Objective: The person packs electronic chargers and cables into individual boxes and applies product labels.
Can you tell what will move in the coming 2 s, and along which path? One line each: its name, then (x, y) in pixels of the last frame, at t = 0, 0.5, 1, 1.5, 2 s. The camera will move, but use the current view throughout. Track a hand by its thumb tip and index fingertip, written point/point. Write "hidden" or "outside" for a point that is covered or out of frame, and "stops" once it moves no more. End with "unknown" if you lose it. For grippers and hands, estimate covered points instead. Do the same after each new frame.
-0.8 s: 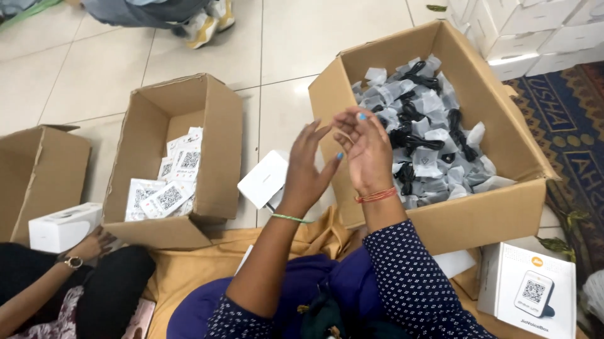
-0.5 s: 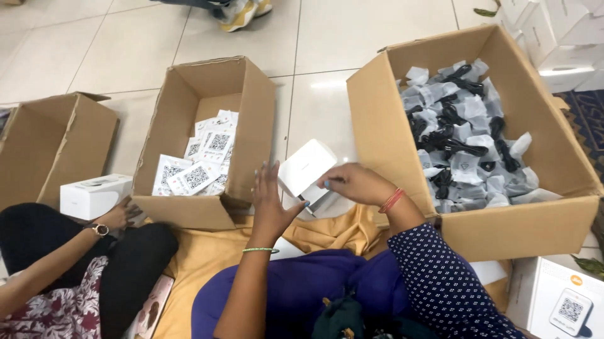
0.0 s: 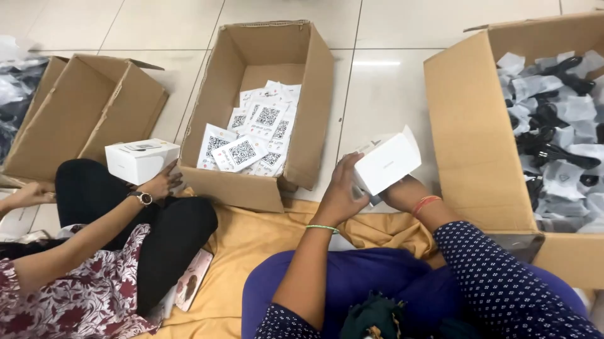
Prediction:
small white product box: (386, 163) (386, 170) (386, 177) (389, 178) (383, 184)
left hand: (367, 196)/(359, 153) (367, 203)/(362, 159) (367, 211)/(368, 168) (364, 208)/(362, 162) (355, 225)/(368, 181)
right hand: (381, 186)/(374, 175) (368, 190)/(361, 174) (368, 194)/(364, 179) (396, 197)/(378, 197) (398, 188)/(395, 161)

